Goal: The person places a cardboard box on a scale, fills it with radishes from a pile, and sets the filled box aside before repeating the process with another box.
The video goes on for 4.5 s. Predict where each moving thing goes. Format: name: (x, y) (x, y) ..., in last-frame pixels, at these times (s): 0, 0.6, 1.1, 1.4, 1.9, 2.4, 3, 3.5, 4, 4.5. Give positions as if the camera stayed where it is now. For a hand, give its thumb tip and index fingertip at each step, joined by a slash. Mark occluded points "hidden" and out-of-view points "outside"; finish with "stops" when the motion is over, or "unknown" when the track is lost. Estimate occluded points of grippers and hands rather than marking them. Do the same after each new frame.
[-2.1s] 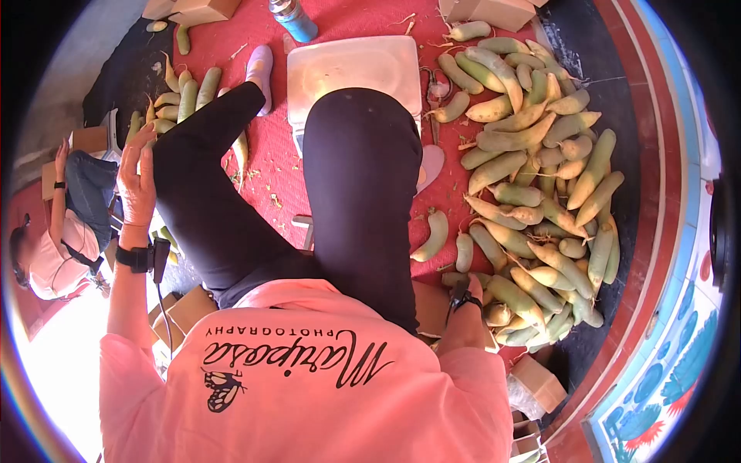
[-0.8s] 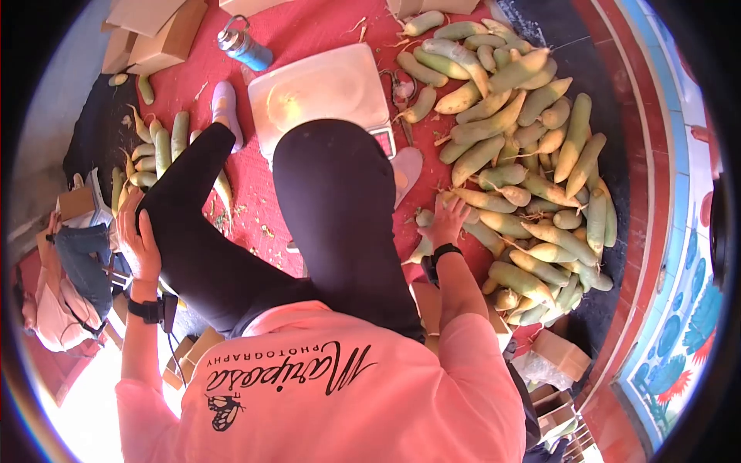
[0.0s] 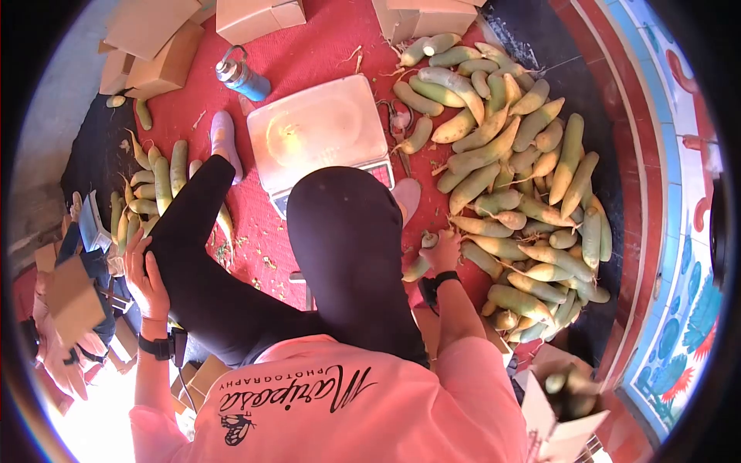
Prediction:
blue water bottle: (244, 79) (244, 79) (244, 79) (244, 79) (244, 79) (244, 79) (236, 85) (221, 103) (202, 134) (200, 129)
curved green radish: (424, 257) (442, 212) hidden hidden hidden hidden hidden hidden hidden hidden
left hand: (146, 253)/(146, 237) (145, 255)/(145, 240) (142, 262)/(135, 248) (139, 268)/(131, 255) (139, 274)/(128, 262) (81, 242)/(85, 224) (135, 169)/(144, 158) (131, 180)/(140, 167) (148, 180)/(151, 162) (169, 164)/(175, 151)
right hand: (422, 253)/(440, 236) (443, 217)/(466, 201) (531, 167)/(541, 163) (460, 197)/(467, 194) (463, 229)/(470, 222) (207, 104)/(221, 90) (219, 80)/(201, 59) (207, 101)/(196, 94) (191, 132)/(185, 121) (231, 76)/(229, 57)

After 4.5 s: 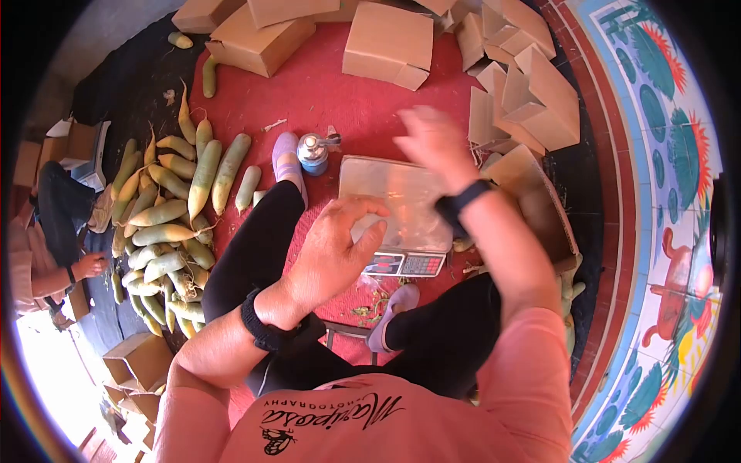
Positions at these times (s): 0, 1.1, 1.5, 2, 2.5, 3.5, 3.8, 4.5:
open cardboard box: (533, 208) (427, 209) (429, 212) (435, 217) (435, 216) (417, 211) (423, 213) (432, 218)
slender green and yellow radish: hidden hidden hidden hidden hidden (426, 198) (405, 223) (405, 223)
left hand: (378, 226)/(383, 213) (367, 208)/(354, 185) (355, 221)/(349, 193) (353, 228)/(347, 201) (356, 226)/(344, 193) (354, 225)/(344, 192) (342, 227)/(338, 211) (348, 224)/(348, 190)
right hand: (403, 141)/(408, 118) (477, 189)/(478, 170) (493, 237)/(499, 220) (472, 301)/(485, 284) (464, 287)/(465, 283) (448, 231)/(449, 211) (482, 217)/(483, 204) (416, 329)/(421, 327)

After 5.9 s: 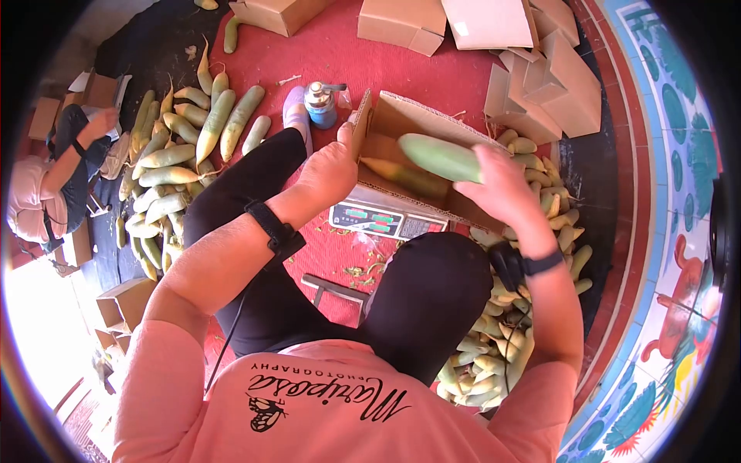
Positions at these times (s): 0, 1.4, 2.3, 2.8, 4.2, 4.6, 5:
green radish with yellow tip: (443, 159) (378, 138) stops
thick yellow-green radish: hidden (465, 240) (424, 162) stops
left hand: (340, 165)/(337, 142) (351, 157)/(346, 129) (344, 163)/(339, 151) (344, 160)/(346, 147) (341, 164)/(337, 150) stops
right hand: (464, 183)/(476, 152) (465, 235)/(476, 229) (488, 181)/(491, 163) (435, 309)/(440, 307) (481, 197)/(476, 180) (484, 289)/(490, 281) (475, 291)/(492, 283)

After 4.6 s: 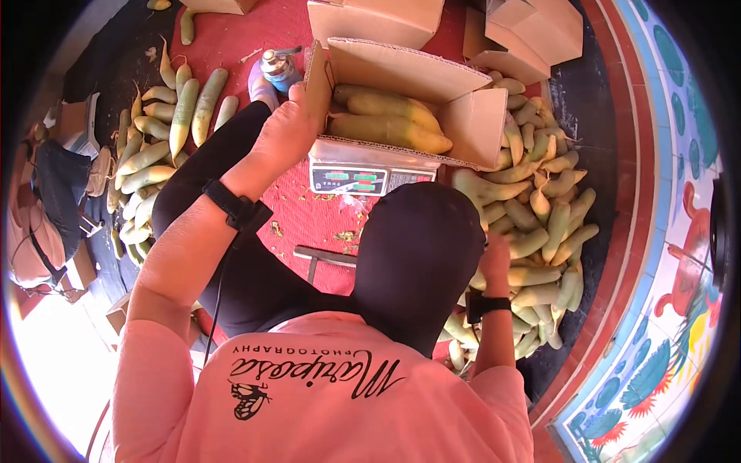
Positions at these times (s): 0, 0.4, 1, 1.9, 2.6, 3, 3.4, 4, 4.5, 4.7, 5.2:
large long green radish: hidden hidden hidden hidden hidden hidden (511, 218) (403, 122) (395, 118) stops
left hand: (300, 124)/(299, 112) (301, 125)/(298, 114) (306, 124)/(298, 113) (305, 117)/(299, 109) (310, 111)/(297, 84) (317, 115)/(298, 87) (314, 112)/(296, 76) (307, 99)/(284, 63) (305, 95)/(280, 61) (293, 103)/(277, 69) (185, 175)/(174, 141)
right hand: (483, 241)/(488, 232) (474, 244)/(491, 234) (491, 222)/(483, 230) (509, 152)/(508, 144) (461, 247)/(478, 236) (459, 259)/(465, 258) (499, 269)/(498, 269) (452, 138)/(462, 118) (464, 276)/(469, 269) (440, 306)/(444, 299) (434, 299)/(439, 290)

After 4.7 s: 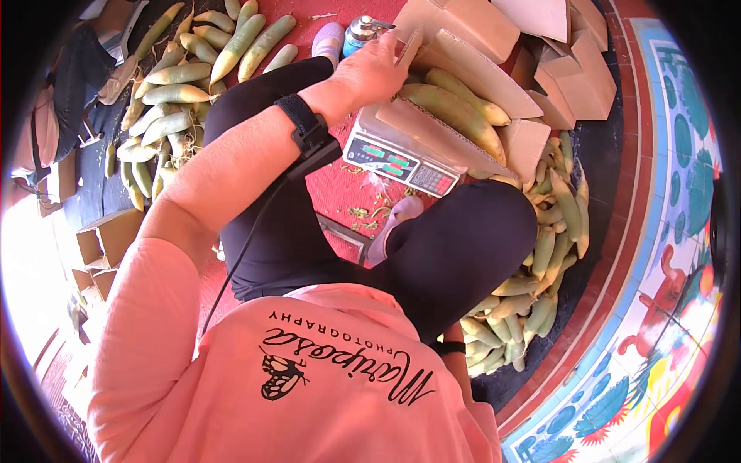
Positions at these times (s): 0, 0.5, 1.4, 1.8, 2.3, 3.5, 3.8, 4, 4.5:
green radish with pointed orange root: hidden hidden hidden hidden (510, 286) (528, 289) (536, 278) stops
left hand: (404, 66)/(394, 33) (311, 71)/(312, 36) (292, 87)/(289, 54) (289, 90)/(287, 63) (290, 93)/(291, 69) (303, 90)/(303, 69) (300, 92)/(300, 71) (296, 91)/(297, 69) (308, 91)/(308, 68)
right hand: (436, 299)/(440, 294) (431, 292)/(435, 285) (513, 174)/(515, 166) (505, 221)/(508, 214) (419, 269)/(434, 258) (545, 296)/(544, 296) (517, 267)/(521, 269) (474, 258)/(478, 260) (434, 265)/(438, 262)

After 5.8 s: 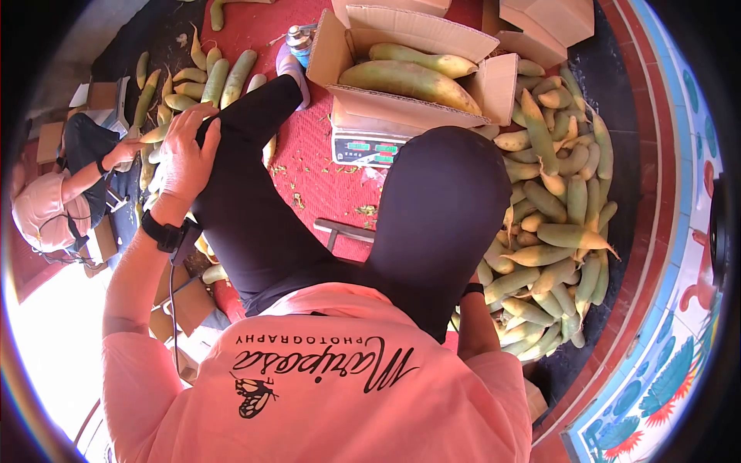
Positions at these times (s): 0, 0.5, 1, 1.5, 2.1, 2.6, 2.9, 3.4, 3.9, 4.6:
open cardboard box: (410, 76) (410, 76) (410, 76) (410, 76) (410, 76) (416, 73) (442, 82) (545, 257) (472, 341) (469, 369)
left hand: (215, 122)/(214, 112) (219, 120)/(216, 110) (213, 128)/(208, 118) (210, 130)/(204, 122) (225, 86)/(225, 79) (321, 68)/(320, 74) (344, 52)/(328, 53) (520, 182)/(512, 162) (474, 320)/(470, 313) (492, 327)/(483, 315)
right hand: (451, 249)/(455, 248) (448, 246)/(451, 246) (449, 251)/(451, 252) (446, 242)/(448, 243) (499, 181)/(489, 183) (496, 98)/(492, 98) (521, 131)/(515, 125) (560, 334)/(558, 322) (459, 381)/(460, 376) (486, 361)/(511, 355)

